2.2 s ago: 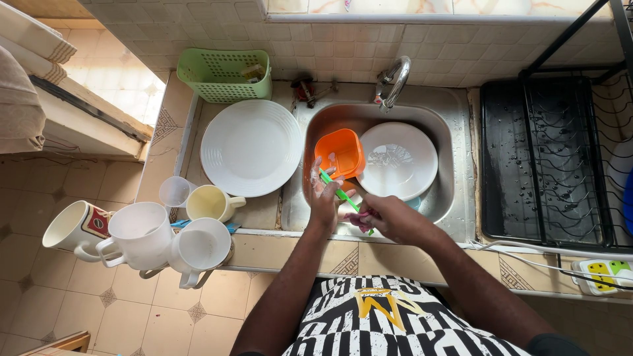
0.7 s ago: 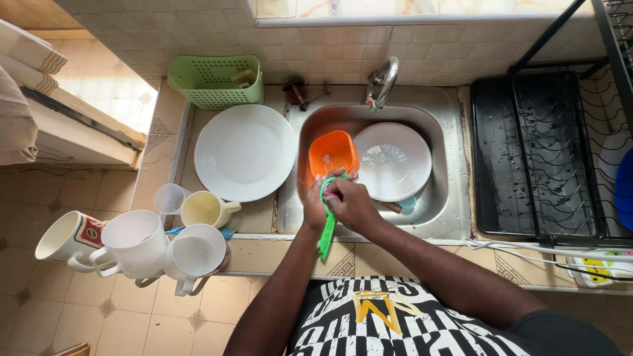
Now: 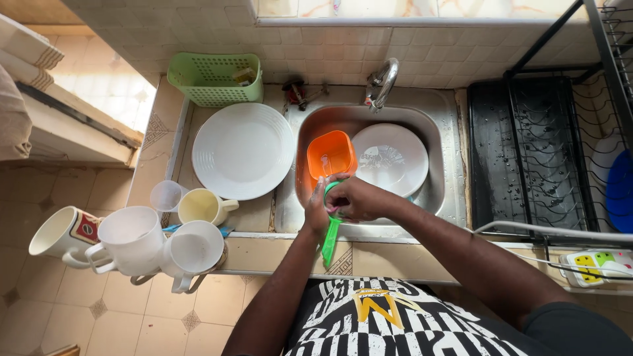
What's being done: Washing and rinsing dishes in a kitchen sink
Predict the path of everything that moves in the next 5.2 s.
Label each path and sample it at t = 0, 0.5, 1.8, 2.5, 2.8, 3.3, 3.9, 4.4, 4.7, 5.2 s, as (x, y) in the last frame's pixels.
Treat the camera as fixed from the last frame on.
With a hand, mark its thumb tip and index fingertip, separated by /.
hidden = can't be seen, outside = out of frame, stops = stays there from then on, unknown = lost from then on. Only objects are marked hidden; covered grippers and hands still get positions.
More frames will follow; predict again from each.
pink dishcloth: (333, 190) (332, 189) (344, 188) (359, 183) (336, 197) (345, 194) (344, 196) (346, 197) (348, 199) hidden
left hand: (322, 177)/(343, 171) (321, 176)/(336, 169) (321, 174)/(343, 167) (331, 168)/(350, 163) (343, 170)/(358, 169) (339, 173)/(355, 167) (337, 174)/(352, 168) (338, 174)/(353, 169) stops
right hand: (335, 212)/(330, 211) (329, 191)/(327, 187) (343, 181)/(341, 175) (358, 179)/(363, 167) (338, 200)/(337, 188) (346, 197)/(353, 189) (340, 205)/(337, 192) (339, 205)/(336, 192) (342, 204)/(342, 193) (338, 198)/(341, 192)

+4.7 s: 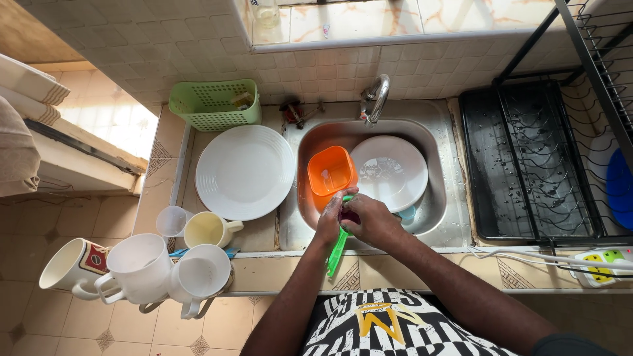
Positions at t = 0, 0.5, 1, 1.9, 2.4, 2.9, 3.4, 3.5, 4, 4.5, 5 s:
pink dishcloth: (349, 216) hidden hidden hidden (342, 224) (340, 218) (338, 229) (339, 228) (340, 225) (344, 213) hidden
left hand: (340, 194)/(356, 189) (340, 195)/(351, 189) (339, 193)/(354, 190) (326, 192)/(351, 191) (331, 199)/(347, 197) (330, 200)/(344, 193) (332, 195)/(354, 201) (334, 196)/(356, 204) (329, 199)/(348, 200) (336, 203)/(353, 195) (334, 205)/(351, 203)
right hand: (343, 221)/(343, 210) (339, 215)/(342, 209) (337, 219)/(340, 216) (339, 226)/(340, 231) (335, 212)/(332, 218) (334, 204)/(330, 200) (355, 234)/(352, 237) (350, 237)/(355, 240) (338, 225)/(337, 225) (342, 211)/(338, 201) (347, 227)/(349, 231)

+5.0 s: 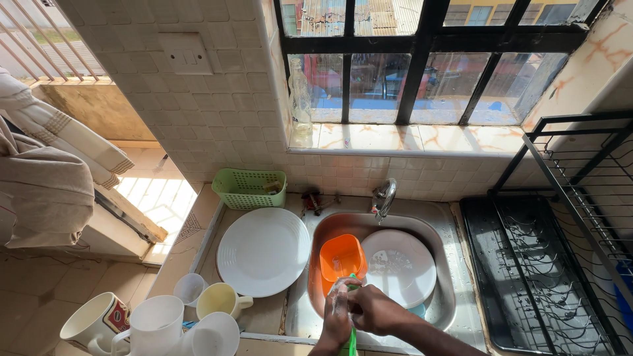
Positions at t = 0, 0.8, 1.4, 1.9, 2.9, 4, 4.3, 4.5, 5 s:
green plastic tea strainer: (352, 322) (351, 323) (352, 317) (344, 301) (346, 301) (340, 283) (344, 274) (341, 267) (281, 286)
pink dishcloth: hidden hidden hidden (368, 284) (355, 268) (369, 330) (379, 310) (381, 303) (328, 300)
left hand: (342, 286)/(359, 286) (341, 282)/(358, 278) (343, 279)/(354, 271) (329, 270)/(337, 260) (343, 262)/(352, 259) (324, 274)/(324, 264) (308, 270)/(317, 261) (328, 276)/(347, 275) (321, 275)/(323, 274)
right hand: (354, 311)/(355, 316) (349, 305)/(347, 302) (350, 286)/(349, 279) (367, 277)/(370, 268) (358, 272)/(355, 267) (359, 306)/(354, 323) (371, 292)/(368, 304) (370, 282)/(373, 294) (313, 282)/(317, 292)

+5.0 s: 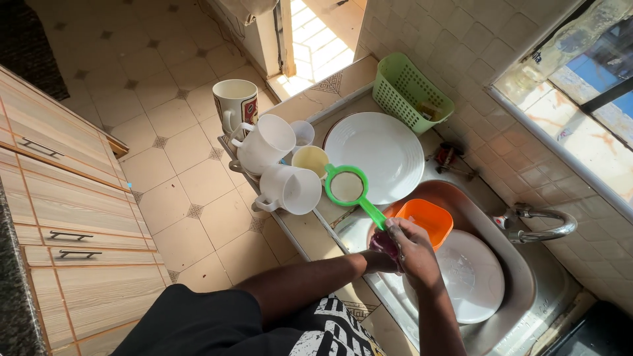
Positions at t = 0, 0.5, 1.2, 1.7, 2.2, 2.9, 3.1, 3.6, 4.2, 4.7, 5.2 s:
green plastic tea strainer: (358, 197) (320, 174) (316, 171) stops
pink dishcloth: (386, 245) (349, 223) (457, 271) (463, 310) (477, 324) (465, 304) (459, 306) (470, 307) (451, 248) (459, 245) (456, 250)
square orange plastic bowl: (424, 223) (424, 223) (424, 223) (424, 223) (424, 223) (421, 222) (418, 219) (446, 234) (439, 243) (434, 267) (425, 272)
left hand: (393, 220)/(393, 220) (398, 227)/(397, 216) (410, 260)/(411, 264) (411, 262)/(412, 267) (413, 260)/(414, 261) (427, 256)/(427, 244) (425, 247)/(421, 240) (440, 241)/(433, 240) (434, 261)/(429, 267) (438, 269)/(430, 270) (431, 265)/(428, 268)
right hand: (388, 221)/(383, 231) (344, 195)/(338, 204) (461, 261)/(462, 258) (466, 313)/(475, 297) (492, 326)/(499, 322) (472, 296)/(474, 292) (463, 304)/(469, 300) (470, 304)/(480, 313) (440, 256)/(456, 242) (462, 242)/(451, 239) (452, 261)/(434, 249)

